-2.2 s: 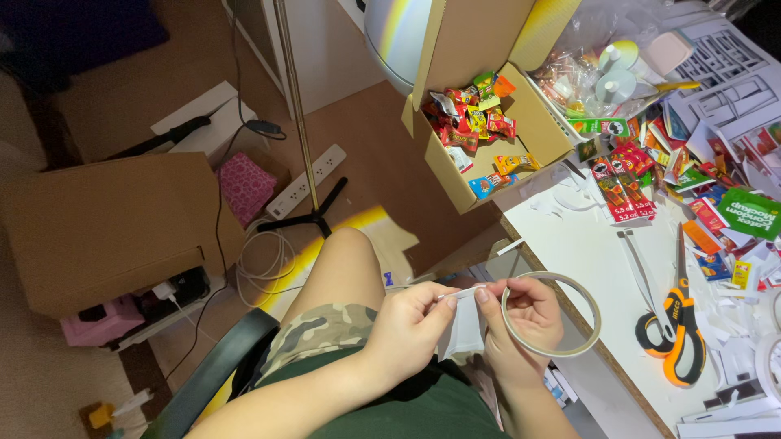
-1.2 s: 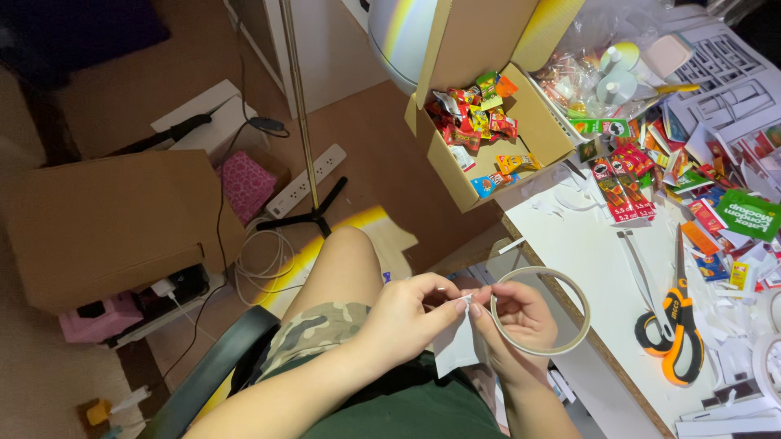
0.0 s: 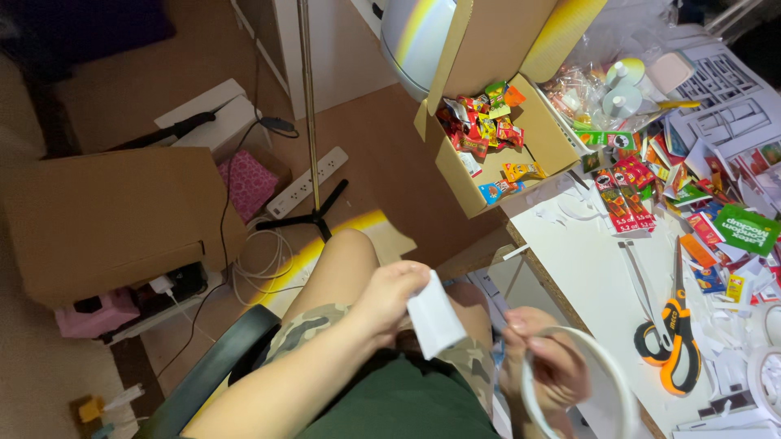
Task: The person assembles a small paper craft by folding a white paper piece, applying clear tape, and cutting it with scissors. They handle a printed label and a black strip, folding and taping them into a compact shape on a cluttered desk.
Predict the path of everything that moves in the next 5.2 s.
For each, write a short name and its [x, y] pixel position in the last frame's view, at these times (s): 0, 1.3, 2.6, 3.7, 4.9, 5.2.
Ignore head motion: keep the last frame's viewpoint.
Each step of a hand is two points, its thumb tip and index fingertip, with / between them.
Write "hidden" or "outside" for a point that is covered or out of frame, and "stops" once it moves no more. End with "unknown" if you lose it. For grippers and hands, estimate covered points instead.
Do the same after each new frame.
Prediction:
white paper label with Pringles print: [436, 315] [457, 307] [457, 306] [457, 318] stops
thin roll of tape: [578, 388] [530, 289] [555, 303] [540, 301] [528, 303] [529, 303]
left hand: [427, 281]/[432, 285] [438, 305]/[441, 260] [425, 295]/[443, 281] [445, 311]/[453, 274] [448, 305]/[446, 302] [449, 304]/[446, 303]
right hand: [506, 337]/[528, 341] [479, 297]/[475, 304] [502, 317]/[520, 314] [484, 309]/[501, 316] [476, 311]/[491, 316] [477, 312]/[493, 318]

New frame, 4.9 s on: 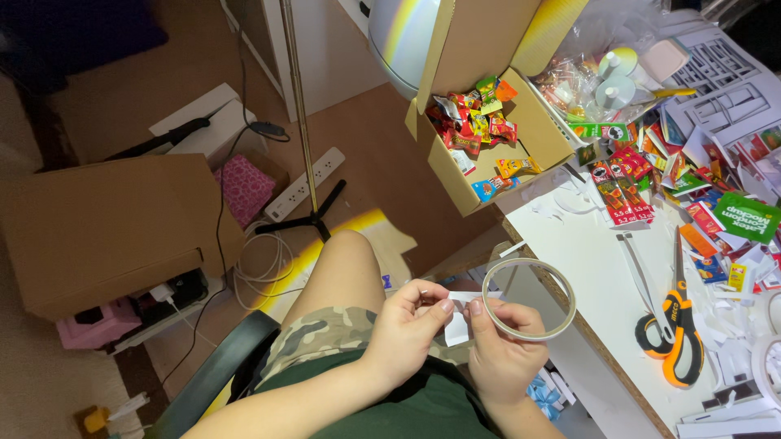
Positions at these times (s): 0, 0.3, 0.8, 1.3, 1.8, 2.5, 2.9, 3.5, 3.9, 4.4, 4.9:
white paper label with Pringles print: [456, 321] [456, 321] [455, 323] [455, 322] [455, 315] [459, 312] [450, 304] [460, 310] [467, 308] stops
thin roll of tape: [528, 299] [529, 299] [527, 297] [521, 300] [557, 295] [552, 290] [570, 292] [602, 311] [570, 303] stops
left hand: [448, 303]/[446, 300] [448, 302]/[446, 300] [449, 305]/[446, 302] [444, 300]/[441, 302] [431, 295]/[426, 299] [425, 285]/[421, 292] [415, 280]/[412, 284] [427, 288]/[427, 287] [435, 293]/[437, 291] stops
right hand: [476, 308]/[491, 313] [477, 309]/[493, 314] [475, 308]/[491, 314] [478, 311]/[487, 309] [507, 304]/[516, 294] [508, 288]/[509, 283] [525, 287]/[529, 282] [536, 304]/[564, 296] [499, 301]/[530, 291] stops

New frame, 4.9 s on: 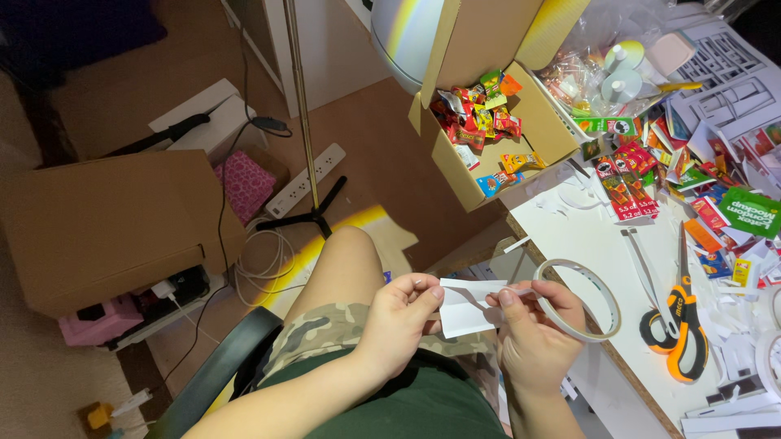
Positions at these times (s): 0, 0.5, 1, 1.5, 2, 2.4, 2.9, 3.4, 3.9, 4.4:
white paper label with Pringles print: [470, 307] [471, 307] [467, 305] [463, 306] [465, 307] [465, 307] [462, 331] [472, 301] [466, 322] [457, 314]
thin roll of tape: [576, 300] [577, 299] [576, 301] [585, 317] [576, 303] [573, 303] [564, 313] [581, 347] [566, 319] [553, 303]
left hand: [439, 288]/[442, 290] [441, 289]/[444, 290] [431, 288]/[433, 290] [427, 285]/[426, 288] [428, 286]/[427, 290] [427, 285]/[426, 289] [458, 310]/[458, 277] [446, 302]/[463, 296] [442, 298]/[433, 251] [428, 287]/[423, 256]
right hand: [506, 295]/[534, 286] [508, 292]/[535, 283] [508, 296]/[532, 288] [517, 287]/[537, 283] [518, 283]/[529, 282] [510, 289]/[534, 284] [489, 313]/[509, 305] [499, 329]/[530, 319] [504, 324]/[530, 318] [506, 295]/[517, 278]

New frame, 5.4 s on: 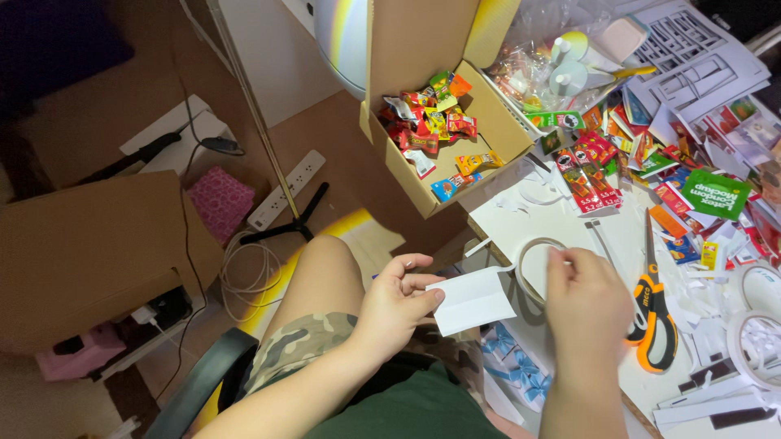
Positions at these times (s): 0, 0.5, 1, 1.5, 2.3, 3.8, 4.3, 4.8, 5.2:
white paper label with Pringles print: [471, 301] [475, 302] [473, 302] [466, 298] [465, 300] [460, 289] [464, 295] stops
orange and black scissors: [650, 295] [649, 293] [663, 295] [718, 301] [749, 285] [520, 368] [516, 357] stops
metal tweezers: [604, 249] [604, 249] [617, 285] [633, 288] [615, 297] stops
left hand: [441, 293]/[431, 265] [446, 298]/[437, 267] [444, 299]/[436, 266] [438, 293]/[432, 261] [434, 293]/[432, 265] [428, 280]/[425, 255] [433, 286]/[430, 261] stops
right hand: [557, 252]/[563, 257] [640, 323]/[654, 307] [660, 326]/[691, 296] [714, 344]/[745, 309] [732, 340]/[756, 302] [540, 401]/[506, 401] [521, 387]/[506, 389] [513, 383]/[498, 368] [525, 387]/[497, 377]

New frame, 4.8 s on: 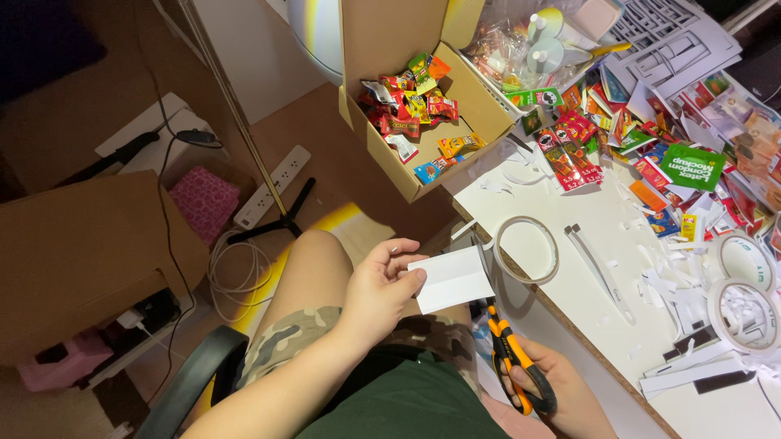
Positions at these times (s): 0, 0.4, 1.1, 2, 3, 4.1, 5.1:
white paper label with Pringles print: [451, 279] [450, 279] [425, 264] [408, 317] [410, 263] [413, 250] [411, 249]
orange and black scissors: [502, 333] [501, 334] [497, 313] [454, 285] [464, 289] [441, 338] [444, 335]
left hand: [421, 273]/[417, 248] [420, 275]/[415, 248] [406, 288]/[406, 266] [424, 301]/[414, 293] [423, 290]/[421, 268] [423, 281]/[422, 260] [423, 280]/[422, 258]
right hand: [504, 363]/[488, 350] [514, 366]/[488, 358] [478, 360]/[471, 308] [430, 321]/[438, 283] [445, 327]/[443, 283] [438, 381]/[416, 327] [426, 370]/[421, 331]

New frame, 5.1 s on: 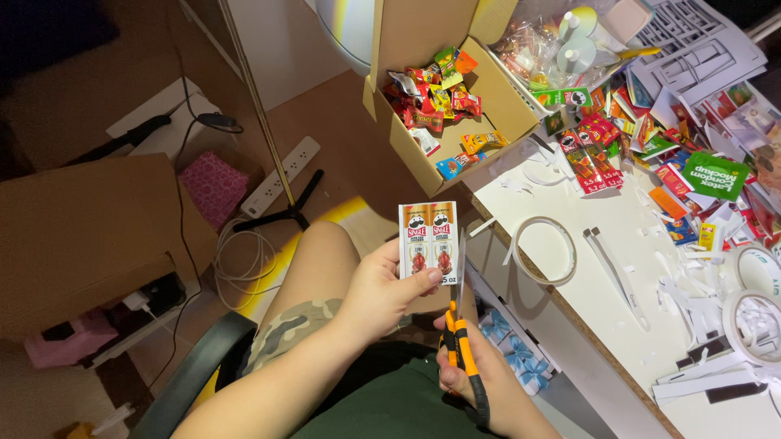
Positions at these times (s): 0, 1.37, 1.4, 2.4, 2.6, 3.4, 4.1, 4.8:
white paper label with Pringles print: [428, 244] [429, 246] [429, 246] [441, 260] [430, 251] [403, 228] [425, 250] [446, 280]
orange and black scissors: [456, 330] [458, 330] [458, 330] [470, 335] [464, 338] [487, 335] [464, 335] [466, 333]
left hand: [440, 274]/[439, 253] [441, 276]/[440, 259] [441, 276]/[440, 260] [448, 287]/[448, 269] [437, 271]/[438, 263] [407, 243]/[405, 236] [429, 267]/[430, 260] [454, 296]/[460, 288]
right hand: [439, 364]/[433, 326] [435, 366]/[438, 332] [435, 366]/[438, 332] [462, 372]/[441, 335] [462, 378]/[437, 333] [489, 375]/[455, 326] [464, 370]/[436, 333] [443, 355]/[443, 313]

